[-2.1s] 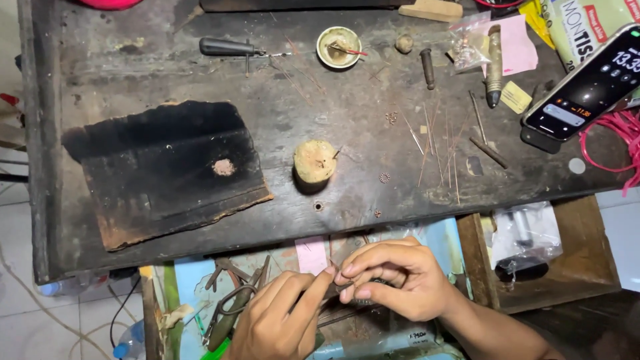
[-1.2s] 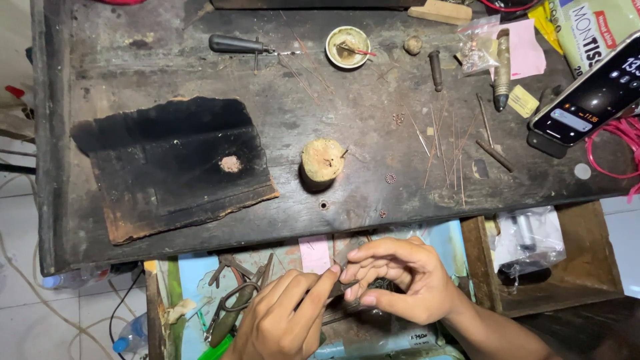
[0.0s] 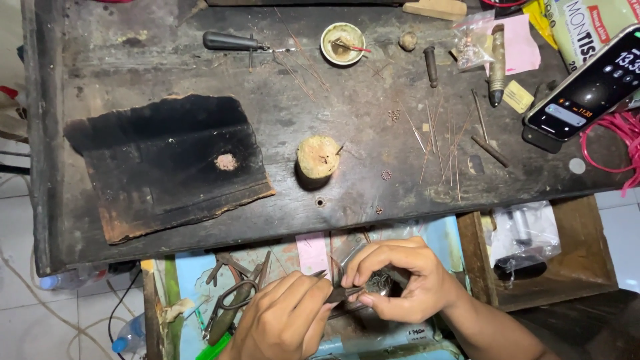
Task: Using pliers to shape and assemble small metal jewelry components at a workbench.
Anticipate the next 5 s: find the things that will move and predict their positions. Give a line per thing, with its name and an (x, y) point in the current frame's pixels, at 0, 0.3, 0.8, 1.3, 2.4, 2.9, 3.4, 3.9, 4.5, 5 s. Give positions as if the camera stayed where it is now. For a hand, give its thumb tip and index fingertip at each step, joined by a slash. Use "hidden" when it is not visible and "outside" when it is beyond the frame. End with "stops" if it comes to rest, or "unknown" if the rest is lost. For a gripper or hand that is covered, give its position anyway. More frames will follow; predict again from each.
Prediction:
red-handled pliers: (334, 295) (335, 296) (328, 297) (331, 300) (331, 305) (333, 310) (333, 309) (332, 306) stops
left hand: (325, 297)/(325, 295) (325, 300)/(326, 295) (318, 297)/(322, 292) (324, 301)/(324, 303) (328, 309)/(329, 300) (331, 312)/(332, 306) (330, 311)/(333, 307) (325, 306)/(328, 300) stops
right hand: (357, 296)/(359, 283) (362, 292)/(368, 286) (358, 308)/(355, 278) (359, 295)/(362, 289) (361, 308)/(357, 290) (359, 306)/(362, 299) (360, 305)/(360, 300) (361, 299)/(360, 294) (360, 299)/(359, 295) (362, 299)/(358, 279)

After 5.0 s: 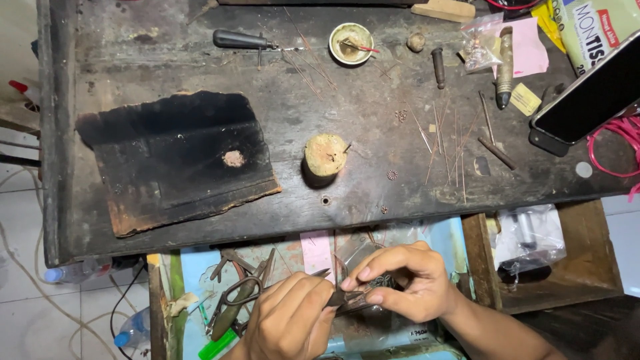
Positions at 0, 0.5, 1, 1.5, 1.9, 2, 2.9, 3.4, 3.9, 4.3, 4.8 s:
red-handled pliers: (334, 299) (327, 314) (306, 287) (314, 293) (311, 296) (313, 297) (317, 292) (319, 290) (319, 287) stops
small copper wire cluster: (385, 210) (385, 210) (387, 212) (364, 232) (345, 252) (345, 253) (347, 252) (346, 249) (345, 245) stops
left hand: (331, 303)/(331, 293) (345, 322)/(349, 335) (305, 280)/(327, 240) (310, 287)/(332, 248) (318, 297)/(332, 257) (320, 297)/(335, 258) (324, 292)/(338, 255) (324, 289)/(339, 252) (323, 286)/(339, 249) stops
right hand: (367, 296)/(363, 276) (373, 300)/(365, 292) (387, 220)/(384, 210) (369, 240)/(367, 228) (347, 261)/(351, 246) (348, 262)/(352, 247) (348, 262)/(356, 246) (346, 258)/(352, 248) (347, 255)/(351, 241) stops

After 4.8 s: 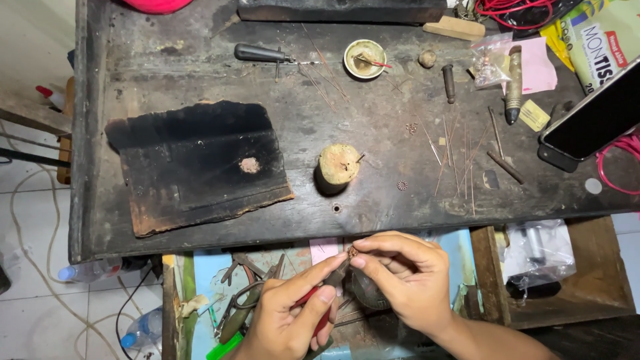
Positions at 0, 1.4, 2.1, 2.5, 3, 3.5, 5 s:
red-handled pliers: (326, 291) (302, 309) stops
small copper wire cluster: (352, 252) (327, 289) (328, 290) stops
left hand: (330, 290)/(345, 254) (325, 297)/(315, 284) (327, 300)/(317, 286) stops
right hand: (354, 260)/(357, 249) (333, 294)/(328, 281) (334, 291)/(325, 285) (334, 293)/(328, 282) (336, 295)/(330, 286) (337, 294)/(332, 287) (336, 289)/(333, 281)

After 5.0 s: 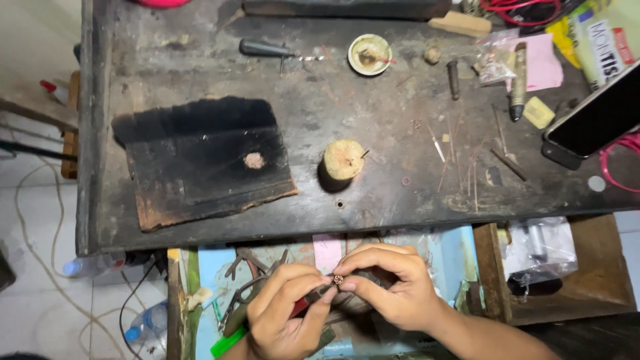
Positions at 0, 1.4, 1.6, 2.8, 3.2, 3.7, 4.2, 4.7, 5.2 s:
red-handled pliers: (310, 298) (288, 271) (275, 263) (291, 266) (303, 269) (309, 271) (347, 276) (347, 277) (346, 283)
small copper wire cluster: (338, 280) hidden hidden hidden hidden (410, 213) stops
left hand: (329, 287)/(325, 278) (314, 259)/(310, 255) (297, 257)/(292, 250) (315, 258)/(313, 252) (328, 262)/(326, 256) (322, 268)/(330, 253) (343, 281)/(354, 269) (341, 282)/(349, 265) (337, 284)/(341, 276)
right hand: (341, 281)/(338, 273) (395, 201)/(392, 191) (375, 200)/(373, 192) (393, 201)/(382, 184) (383, 206)/(365, 189) (376, 244)/(360, 245) (370, 265)/(363, 252) (374, 273)/(363, 263) (371, 287)/(363, 259)

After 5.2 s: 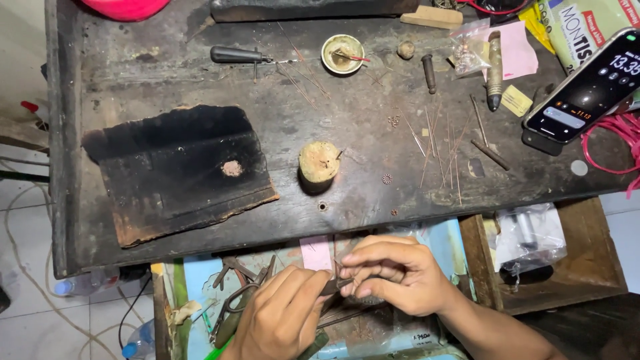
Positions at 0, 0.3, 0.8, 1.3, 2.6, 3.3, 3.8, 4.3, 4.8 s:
red-handled pliers: (330, 287) (332, 289) (331, 290) (332, 291) (336, 303) (334, 304) (334, 307) stops
left hand: (321, 289)/(326, 281) (316, 287)/(326, 278) (316, 287)/(326, 278) (317, 289)/(325, 286) (327, 300)/(328, 303) (332, 301)/(330, 309) (331, 305)/(333, 311) stops
right hand: (356, 289)/(346, 262) (356, 289)/(350, 273) (356, 288)/(349, 273) (355, 302)/(347, 264) (362, 298)/(365, 292) (361, 299)/(361, 291) (357, 298)/(362, 296) (360, 305)/(360, 301) (359, 303)/(360, 300)

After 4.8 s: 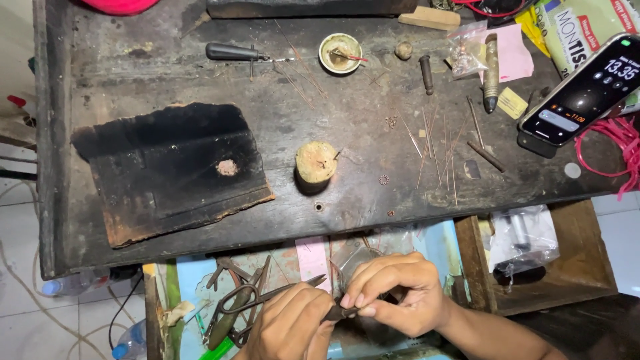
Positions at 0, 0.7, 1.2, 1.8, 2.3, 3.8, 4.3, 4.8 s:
red-handled pliers: (334, 314) (331, 313) (331, 310) (324, 320) (308, 289) (320, 299) (310, 295) (313, 295)
small copper wire cluster: (391, 212) (391, 212) (391, 212) (391, 212) (391, 212) (350, 250) (346, 253) (346, 259)
left hand: (331, 313)/(333, 314) (327, 309)/(328, 316) (327, 307)/(328, 310) (339, 332)/(350, 331) (304, 284)/(325, 249) (318, 302)/(338, 262) (319, 294)/(333, 259) (320, 297)/(332, 265)
right hand: (359, 308)/(359, 304) (361, 310)/(359, 296) (362, 303)/(358, 291) (366, 312)/(359, 296) (394, 222)/(394, 203) (348, 261)/(350, 244) (349, 264)/(347, 247) (347, 268)/(348, 251)

